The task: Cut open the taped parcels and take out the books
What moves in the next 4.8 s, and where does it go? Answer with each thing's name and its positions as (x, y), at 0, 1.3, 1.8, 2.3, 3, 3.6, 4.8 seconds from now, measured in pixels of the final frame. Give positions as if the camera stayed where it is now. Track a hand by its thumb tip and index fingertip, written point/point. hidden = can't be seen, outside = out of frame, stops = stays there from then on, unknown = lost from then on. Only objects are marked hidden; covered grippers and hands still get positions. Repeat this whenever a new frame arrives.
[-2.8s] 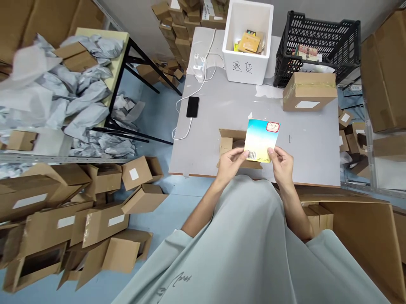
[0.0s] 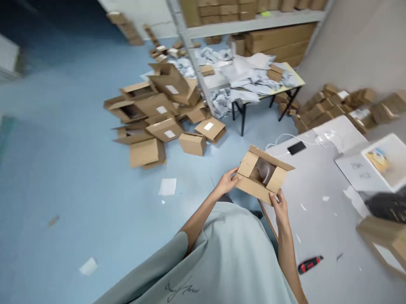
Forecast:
opened cardboard box: (262, 174) (165, 116) (140, 129) (122, 135) (122, 135) hidden hidden
left hand: (243, 177)/(241, 168) (124, 106)/(127, 107) (73, 111)/(77, 111) (47, 105)/(51, 107) (131, 116)/(141, 121) (211, 207)/(218, 206) outside
right hand: (270, 191)/(271, 184) (145, 91)/(155, 95) (99, 100)/(111, 103) (81, 103)/(88, 105) (139, 117)/(148, 122) (214, 257)/(219, 249) outside

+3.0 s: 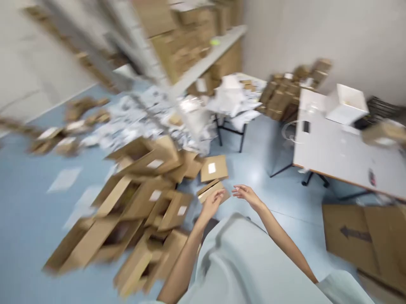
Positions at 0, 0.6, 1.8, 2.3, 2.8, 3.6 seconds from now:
small taped parcel: hidden hidden outside (392, 249) (362, 244) outside
left hand: (225, 193)/(226, 192) (345, 182)/(337, 183) outside unknown
right hand: (233, 187)/(233, 187) (372, 200)/(362, 199) outside unknown

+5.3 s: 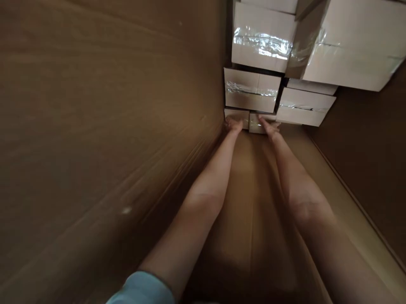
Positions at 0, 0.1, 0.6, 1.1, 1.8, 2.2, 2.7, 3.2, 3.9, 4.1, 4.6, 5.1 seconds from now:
small taped parcel: (237, 118) (236, 118) (236, 116) (232, 129) hidden hidden outside outside stops
small taped parcel: (260, 123) (260, 123) (260, 122) (267, 133) hidden hidden outside outside stops
long taped parcel with white label: (355, 46) (355, 46) (355, 46) (355, 46) (355, 46) (355, 46) (355, 46) (355, 46) (355, 46) (355, 46) (328, 62) outside
left hand: (242, 121)/(230, 116) (242, 119)/(226, 115) (236, 106)/(225, 113) (231, 125)/(215, 134) unknown
right hand: (257, 115)/(270, 122) (257, 114)/(272, 124) (263, 113)/(274, 124) (269, 128)/(283, 138) unknown

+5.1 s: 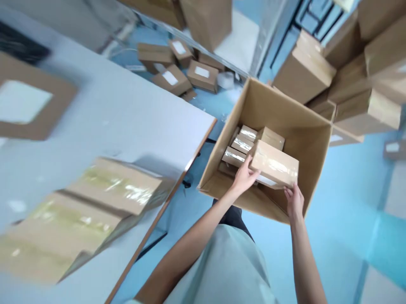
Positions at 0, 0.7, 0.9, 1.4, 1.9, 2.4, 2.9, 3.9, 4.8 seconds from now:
small taped parcel: (124, 186) (124, 186) (124, 186) (124, 186) (111, 199) outside outside outside outside
small taped parcel: (38, 253) (38, 253) (38, 253) (38, 253) (38, 253) outside outside outside outside
small taped parcel: (76, 221) (76, 221) (76, 221) (76, 221) (76, 221) outside outside outside outside
long taped parcel with white label: (274, 165) hidden hidden outside outside outside outside hidden hidden
large parcel with yellowish tape: (30, 97) (30, 97) (30, 97) (30, 97) (30, 97) (30, 97) (30, 97) (30, 97) outside
right hand: (293, 181)/(290, 182) outside outside outside (88, 225)/(119, 191) outside/(12, 190) outside outside outside

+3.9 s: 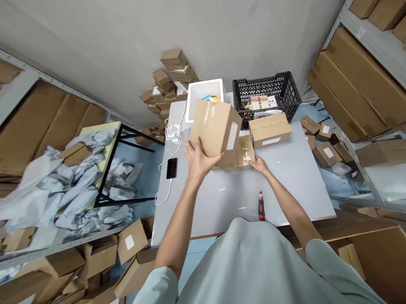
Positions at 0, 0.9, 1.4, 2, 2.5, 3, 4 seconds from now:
long taped parcel with white label: (216, 128) (230, 136) (230, 137) (216, 187) (221, 205) (218, 203) (218, 199)
large parcel with yellowish tape: (270, 129) (270, 131) (284, 139) stops
left hand: (220, 156)/(197, 136) (240, 153)/(217, 140) (240, 151)/(219, 138) (213, 225)/(194, 194) (210, 231)/(200, 205) (199, 224)/(193, 211) (206, 220)/(203, 215)
right hand: (248, 159)/(252, 153) (271, 138)/(271, 122) (272, 149)/(292, 142) (275, 152)/(288, 145) (245, 207)/(244, 203) (236, 215)/(242, 203) (234, 219)/(238, 209)

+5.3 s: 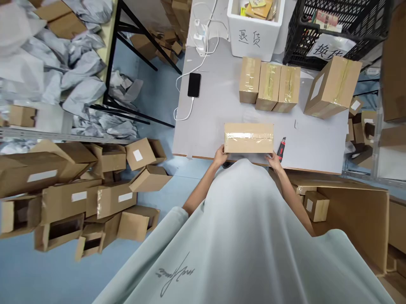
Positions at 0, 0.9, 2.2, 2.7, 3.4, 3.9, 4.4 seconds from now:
long taped parcel with white label: (249, 139) (239, 136) (245, 130) (247, 133) (249, 130) (256, 128) (252, 125)
left hand: (232, 151)/(230, 144) (212, 146)/(215, 141) (226, 147)/(225, 135) (227, 139)/(226, 135) (226, 136)/(228, 138) (230, 132)/(233, 136) (234, 135)/(231, 133)

